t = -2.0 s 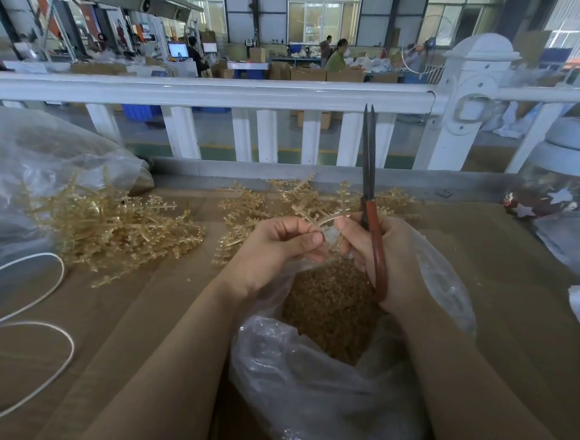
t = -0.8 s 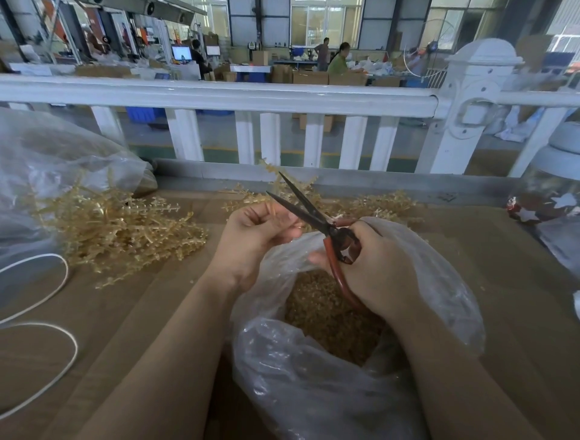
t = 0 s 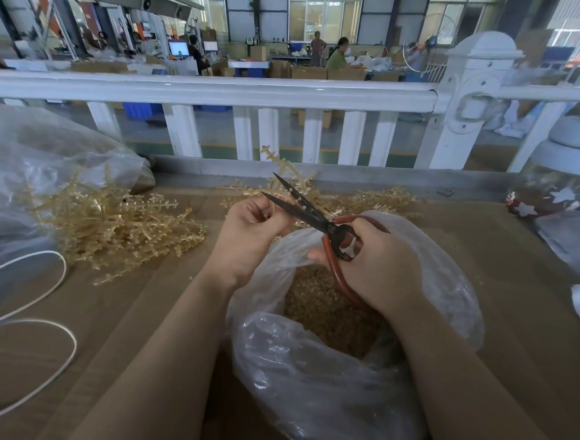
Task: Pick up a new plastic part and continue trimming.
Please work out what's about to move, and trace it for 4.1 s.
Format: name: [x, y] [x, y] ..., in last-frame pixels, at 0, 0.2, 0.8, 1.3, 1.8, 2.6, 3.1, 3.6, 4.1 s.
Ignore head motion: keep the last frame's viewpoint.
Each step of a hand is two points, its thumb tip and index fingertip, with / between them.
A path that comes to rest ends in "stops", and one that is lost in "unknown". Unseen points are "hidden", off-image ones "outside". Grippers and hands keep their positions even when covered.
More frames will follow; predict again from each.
gold plastic sprig: [292, 186] [291, 186] [290, 184] [289, 184] [290, 185] [292, 184] [291, 190] [293, 187] [291, 201]
left hand: [293, 211]/[290, 227] [293, 210]/[281, 232] [294, 207]/[294, 220] [291, 210]/[286, 226] [290, 213]/[283, 227] [290, 206]/[301, 206] [291, 210]/[302, 213] [290, 209]/[299, 211] [289, 220]/[299, 219]

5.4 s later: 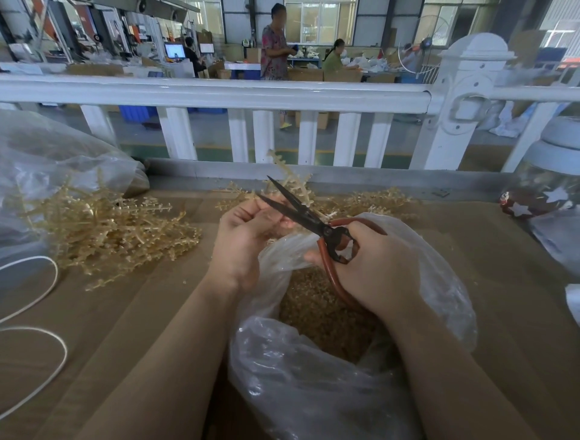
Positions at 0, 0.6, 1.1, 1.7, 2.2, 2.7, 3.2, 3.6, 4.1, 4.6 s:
gold plastic sprig: [294, 192] [290, 208] [290, 203] [295, 203] [294, 205] [299, 211] [300, 214] [301, 217] [299, 227] [297, 228]
left hand: [283, 211]/[288, 212] [288, 223]/[295, 220] [285, 215]/[286, 220] [283, 209]/[286, 209] [279, 214]/[283, 211] [294, 220]/[300, 217] [295, 217]/[296, 222] [282, 210]/[292, 206] [288, 215]/[294, 215] [286, 214]/[293, 215]
right hand: [307, 248]/[332, 243] [302, 252]/[337, 242] [312, 245]/[343, 252] [308, 246]/[345, 255] [305, 247]/[331, 233] [315, 241]/[338, 244] [313, 241]/[334, 246] [320, 239]/[341, 250] [309, 245]/[334, 246] [306, 245]/[333, 247]

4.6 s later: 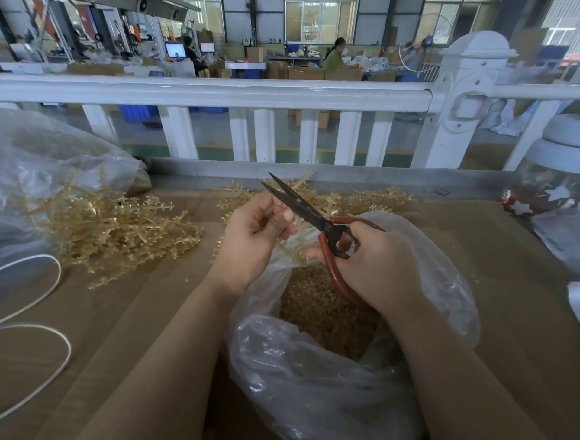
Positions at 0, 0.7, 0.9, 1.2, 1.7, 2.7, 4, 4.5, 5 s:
red-handled scissors: [327, 227] [351, 207] [375, 197] [380, 196] [374, 198] [327, 225] stops
gold plastic sprig: [299, 226] [310, 231] [325, 217] [328, 209] [298, 196] [286, 185] [291, 192] stops
left hand: [288, 212]/[295, 213] [304, 210]/[304, 207] [314, 215]/[314, 218] [325, 239]/[322, 236] [283, 204]/[290, 204] [286, 207]/[286, 197] [297, 218]/[299, 218] stops
right hand: [308, 243]/[334, 246] [323, 228]/[328, 243] [341, 213]/[344, 238] [346, 210]/[346, 236] [349, 207]/[353, 236] [308, 244]/[340, 247] [325, 236]/[342, 243] [311, 243]/[339, 251] [308, 246]/[332, 249]

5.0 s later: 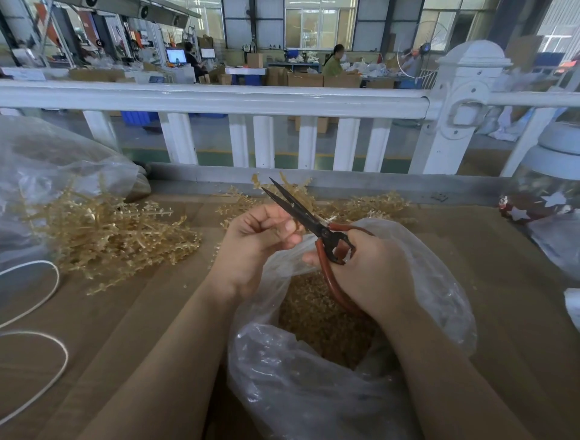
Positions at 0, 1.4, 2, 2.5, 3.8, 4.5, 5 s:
red-handled scissors: [324, 234] [325, 224] [325, 229] [322, 230] [328, 224] [338, 217] [333, 219]
gold plastic sprig: [290, 202] [305, 213] [295, 208] [294, 207] [303, 219] [314, 224] [310, 220]
left hand: [295, 227]/[295, 223] [307, 226]/[306, 234] [291, 218]/[301, 219] [290, 215]/[298, 214] [297, 225]/[302, 226] [310, 231]/[315, 230] [301, 224]/[303, 223]
right hand: [306, 252]/[330, 255] [312, 242]/[316, 242] [299, 247]/[341, 235] [300, 250]/[337, 241] [318, 234]/[329, 254] [317, 235]/[323, 242] [312, 238]/[321, 242]

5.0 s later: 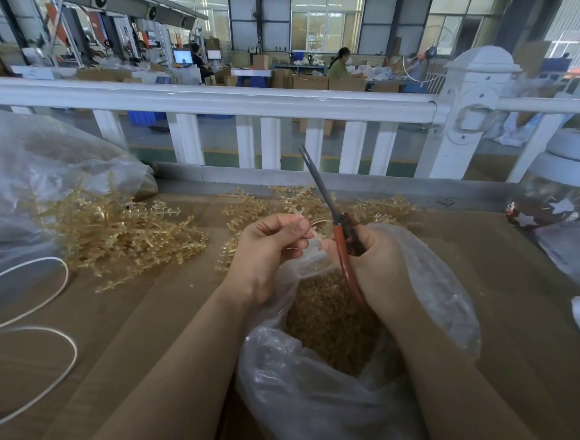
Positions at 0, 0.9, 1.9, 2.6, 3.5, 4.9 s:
red-handled scissors: [340, 222] [330, 234] [329, 234] [333, 227] [345, 221] [331, 233]
gold plastic sprig: [317, 223] [310, 225] [310, 224] [308, 222] [315, 220] [306, 233]
left hand: [308, 226]/[310, 226] [298, 226]/[303, 225] [301, 223]/[302, 226] [295, 221]/[299, 226] [298, 217]/[305, 214] [290, 215]/[298, 223]
right hand: [318, 240]/[327, 244] [307, 259]/[344, 255] [306, 256]/[335, 252] [313, 244]/[328, 251] [328, 235]/[337, 247] [316, 248]/[347, 257]

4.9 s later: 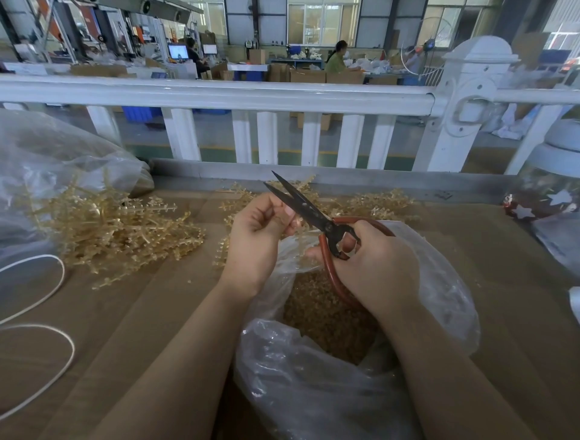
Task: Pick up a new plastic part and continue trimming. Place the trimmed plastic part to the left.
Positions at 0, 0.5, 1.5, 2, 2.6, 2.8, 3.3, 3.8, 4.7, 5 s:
red-handled scissors: [328, 227] [367, 206] [371, 202] [370, 203] [333, 225] [329, 231] [330, 230] [343, 216] [379, 200] [397, 197]
gold plastic sprig: [303, 227] [302, 222] [291, 226] [236, 206] [134, 225] [146, 240] stops
gold plastic sprig: hidden hidden hidden [254, 233] [254, 233] [254, 233] [259, 234] [284, 222] [321, 232] [321, 224]
left hand: [286, 209]/[295, 217] [256, 198]/[269, 199] [253, 199]/[263, 189] [210, 197]/[221, 182] [112, 233]/[115, 226] [135, 215]/[116, 204] [260, 239]/[262, 234] [257, 195]/[264, 201] [316, 249]/[309, 224] [311, 229]/[319, 218]
right hand: [313, 242]/[344, 251] [345, 214]/[350, 240] [338, 225]/[337, 231] [339, 223]/[340, 231] [325, 239]/[337, 252] [326, 240]/[332, 249] [327, 240]/[334, 249] [334, 230]/[345, 248] [348, 220]/[346, 220] [361, 216]/[361, 211]

